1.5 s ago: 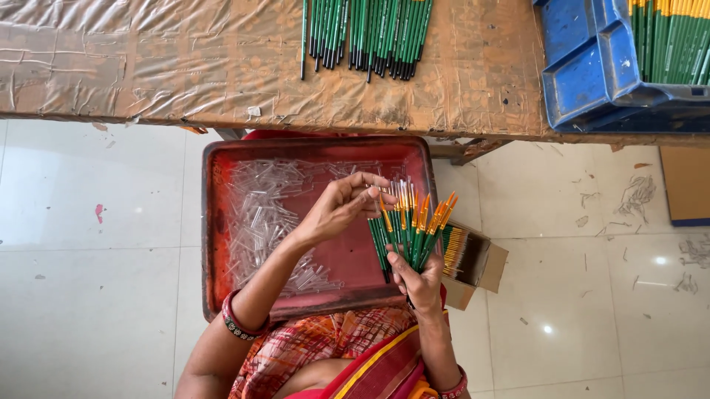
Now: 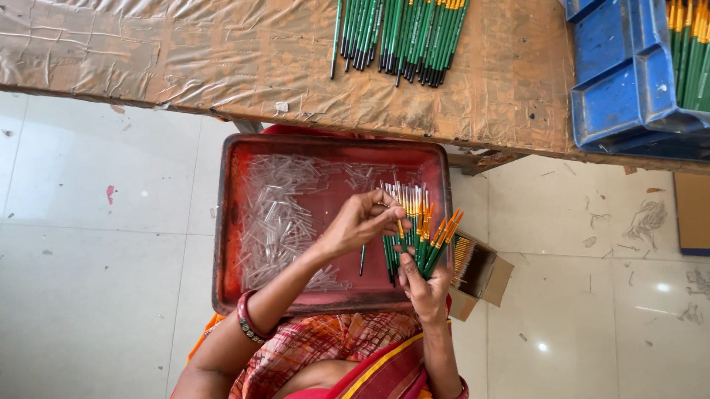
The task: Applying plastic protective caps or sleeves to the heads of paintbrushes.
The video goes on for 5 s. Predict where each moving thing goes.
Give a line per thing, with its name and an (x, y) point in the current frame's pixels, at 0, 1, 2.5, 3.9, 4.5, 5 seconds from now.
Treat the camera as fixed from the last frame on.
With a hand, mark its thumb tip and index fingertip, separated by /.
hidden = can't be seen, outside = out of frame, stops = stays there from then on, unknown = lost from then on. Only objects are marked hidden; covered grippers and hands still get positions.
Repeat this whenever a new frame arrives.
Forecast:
left hand: (395, 209)/(401, 212) (361, 206)/(357, 198) (337, 162)/(334, 167) (395, 211)/(390, 211) (388, 184)/(400, 184) (393, 205)/(391, 199)
right hand: (405, 256)/(400, 249) (416, 246)/(407, 240) (402, 248)/(400, 240) (400, 245)/(399, 242) (407, 255)/(397, 250) (417, 241)/(418, 239)

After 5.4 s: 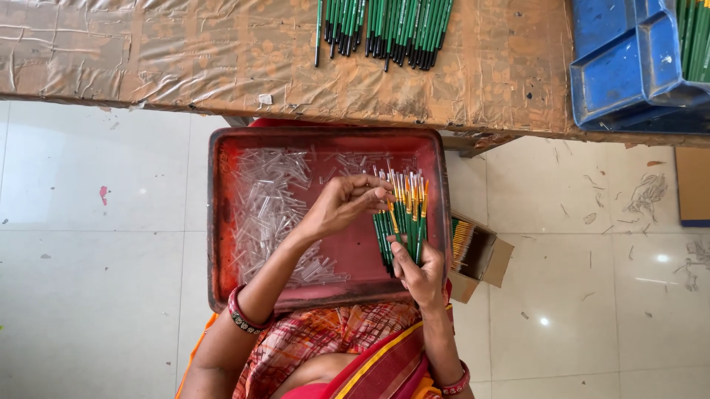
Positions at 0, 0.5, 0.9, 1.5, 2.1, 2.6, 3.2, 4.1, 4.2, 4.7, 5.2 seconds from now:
small bunch of green paintbrushes: (412, 237) (414, 236) (429, 221) (422, 225) (429, 224) (421, 234) (418, 222) (416, 230) (417, 225) (409, 232) (409, 229)
left hand: (379, 194)/(388, 191) (401, 210)/(394, 215) (312, 174)/(315, 165) (317, 170)/(319, 169) (319, 177)/(318, 175) (386, 180)/(397, 174) (389, 187)/(383, 172) (400, 193)/(402, 194) (392, 197)/(389, 189) (387, 179)/(397, 175) (397, 199)/(399, 204)
right hand: (397, 243)/(391, 239) (400, 241)/(396, 239) (424, 222)/(432, 218) (415, 228)/(421, 226) (428, 231)/(414, 219) (406, 244)/(395, 246) (410, 226)/(412, 221) (407, 232)/(397, 225) (411, 226)/(408, 220) (411, 241)/(400, 236) (407, 236)/(398, 228)

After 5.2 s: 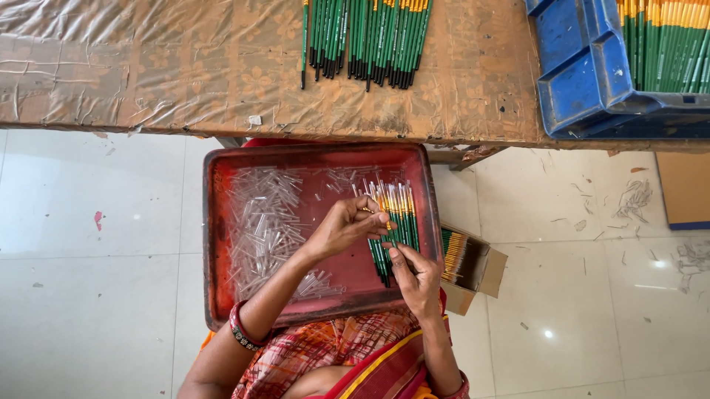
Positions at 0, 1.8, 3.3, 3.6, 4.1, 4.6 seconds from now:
single green paintbrush: hidden hidden (389, 260) (385, 269) (385, 274) (382, 276)
left hand: (382, 215)/(385, 219) (388, 240)/(394, 232) (371, 203)/(378, 202) (376, 212)/(388, 207) (381, 221)/(381, 218) (383, 222)/(374, 222)
right hand: (393, 250)/(385, 243) (488, 377)/(485, 378) (391, 264)/(381, 258) (386, 272)/(379, 263) stops

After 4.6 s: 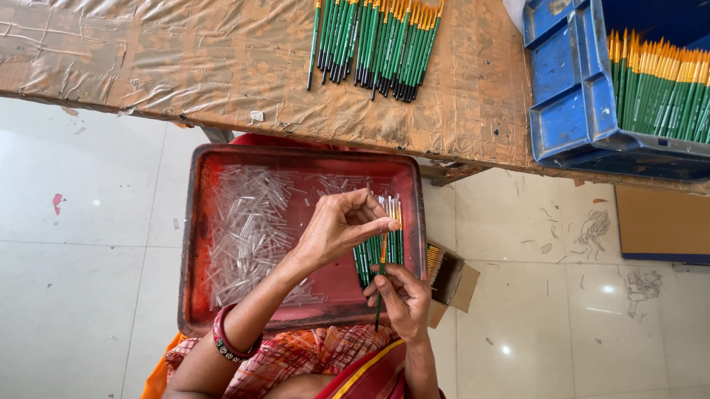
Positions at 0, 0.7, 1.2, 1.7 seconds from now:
single green paintbrush: (380, 277) (380, 280) (404, 250) hidden
left hand: (392, 224)/(382, 223) (396, 223)/(373, 225) (367, 229)/(349, 225) (396, 233)/(381, 236)
right hand: (379, 277)/(373, 268) (379, 279)/(374, 269) (401, 243)/(410, 233) (596, 187)/(612, 176)

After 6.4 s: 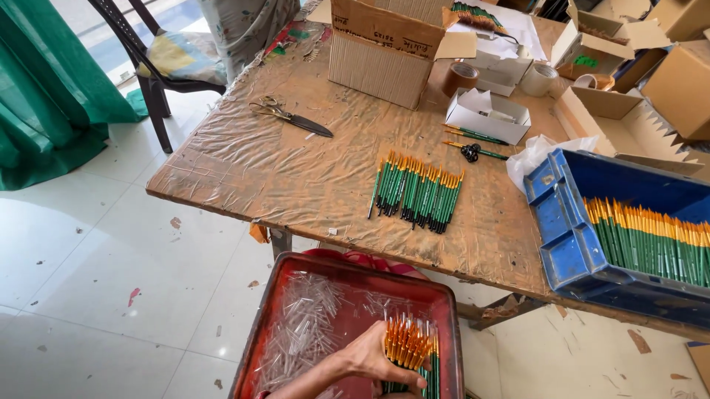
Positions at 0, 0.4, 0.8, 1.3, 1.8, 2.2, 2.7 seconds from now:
large bundle of green paintbrushes: (404, 361) (394, 376) (407, 394) (404, 397) (395, 396) stops
left hand: (418, 382)/(420, 359) (414, 379)/(408, 366) (433, 394)/(426, 380) (423, 389)/(421, 383) (412, 378)/(402, 372) (405, 376)/(388, 355) (401, 369)/(391, 361)

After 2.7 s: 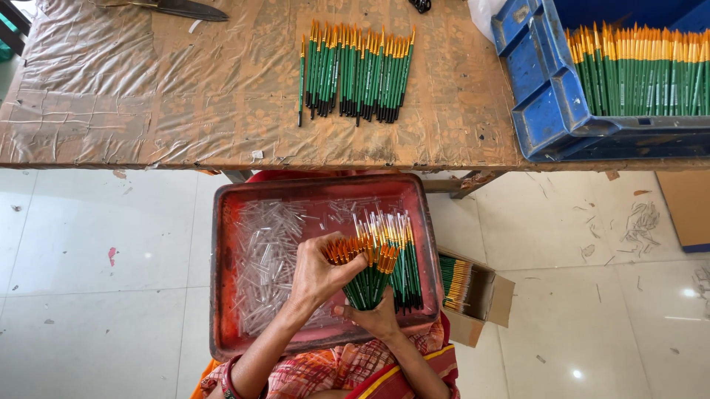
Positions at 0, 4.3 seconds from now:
large bundle of green paintbrushes: (365, 277) (399, 278)
right hand: (337, 309)/(350, 298) (374, 287)/(378, 285)

